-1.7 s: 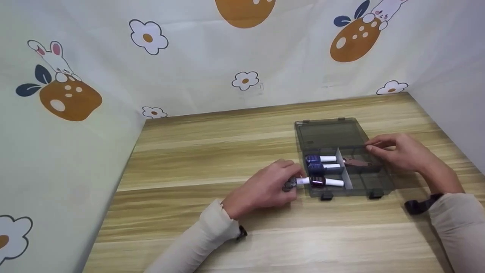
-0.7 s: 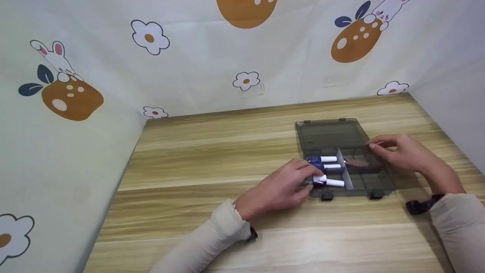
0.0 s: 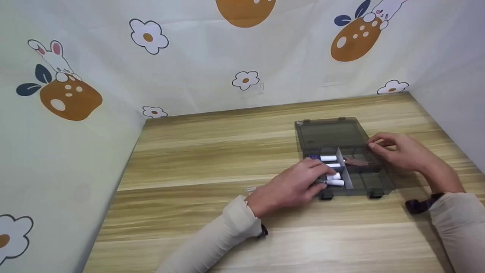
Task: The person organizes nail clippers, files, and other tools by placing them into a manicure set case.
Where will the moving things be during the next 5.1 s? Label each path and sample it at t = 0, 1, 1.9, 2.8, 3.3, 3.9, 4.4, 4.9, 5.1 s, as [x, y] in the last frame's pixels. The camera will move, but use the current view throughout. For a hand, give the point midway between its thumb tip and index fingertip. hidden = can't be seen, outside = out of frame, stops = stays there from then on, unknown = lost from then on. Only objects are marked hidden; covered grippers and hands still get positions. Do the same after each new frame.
left hand: [327, 182] [326, 184] [315, 183] [288, 184] [275, 181] [270, 188] stops

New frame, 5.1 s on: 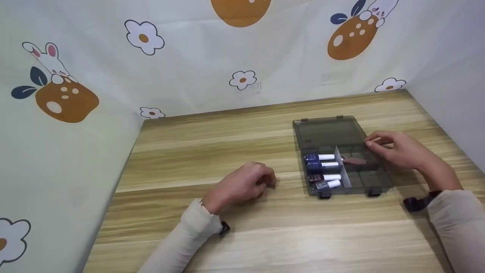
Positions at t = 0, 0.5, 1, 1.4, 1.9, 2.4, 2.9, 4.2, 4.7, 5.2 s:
clear thin manicure stick: hidden hidden [276, 183] [279, 180] [287, 176] [298, 174] [314, 175] [349, 172] [352, 169] [358, 170]
left hand: [265, 187] [265, 186] [274, 184] [278, 182] [285, 178] [295, 177] [311, 178] [349, 174] [345, 170] [352, 170]

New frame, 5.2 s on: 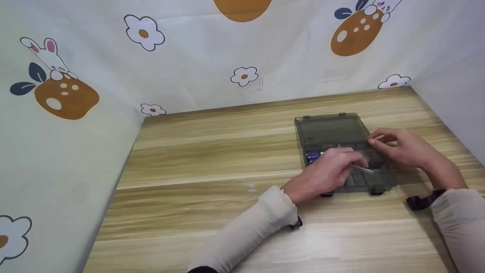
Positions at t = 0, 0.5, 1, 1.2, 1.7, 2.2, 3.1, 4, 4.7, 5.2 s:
clear thin manicure stick: [361, 168] [370, 170] [378, 170] [368, 178] stops
left hand: [355, 168] [366, 171] [373, 171] [368, 169] [359, 169] [353, 170] [332, 171] [306, 174] [275, 178] [259, 179]

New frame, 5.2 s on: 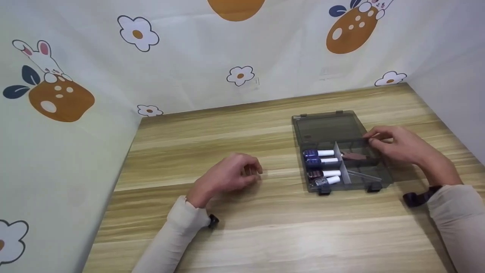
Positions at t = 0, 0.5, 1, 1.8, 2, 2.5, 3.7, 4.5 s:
small clear nail tip: hidden [257, 178] hidden hidden hidden [279, 178] hidden [343, 173]
left hand: [256, 178] [250, 185] [249, 184] [261, 178] [265, 179] [276, 178] [307, 177] [338, 172]

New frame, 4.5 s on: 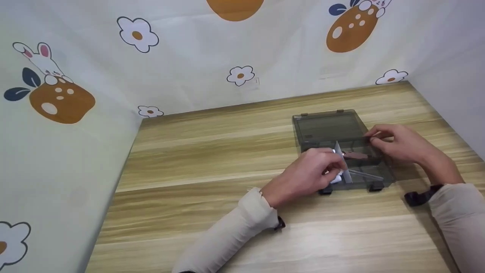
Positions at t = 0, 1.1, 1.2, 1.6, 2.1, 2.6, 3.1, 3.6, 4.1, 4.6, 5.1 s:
small clear nail tip: [251, 189] [251, 189] [251, 189] [251, 189] [251, 189] hidden hidden hidden [259, 190] [263, 189] [277, 190]
left hand: [339, 172] [347, 174] [347, 174] [342, 176] [329, 181] [304, 180] [281, 182] [265, 184] [256, 193] [258, 191] [273, 192]

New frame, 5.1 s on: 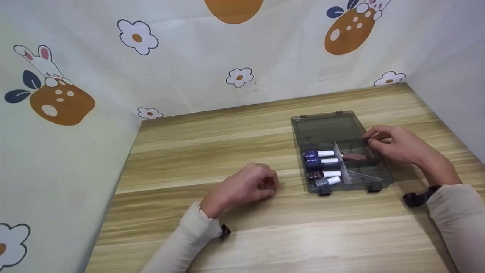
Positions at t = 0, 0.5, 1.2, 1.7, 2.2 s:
small clear nail tip: [276, 191] [305, 180] [352, 170] [362, 177] [362, 179]
left hand: [273, 193] [301, 182] [349, 172] [359, 179] [358, 181]

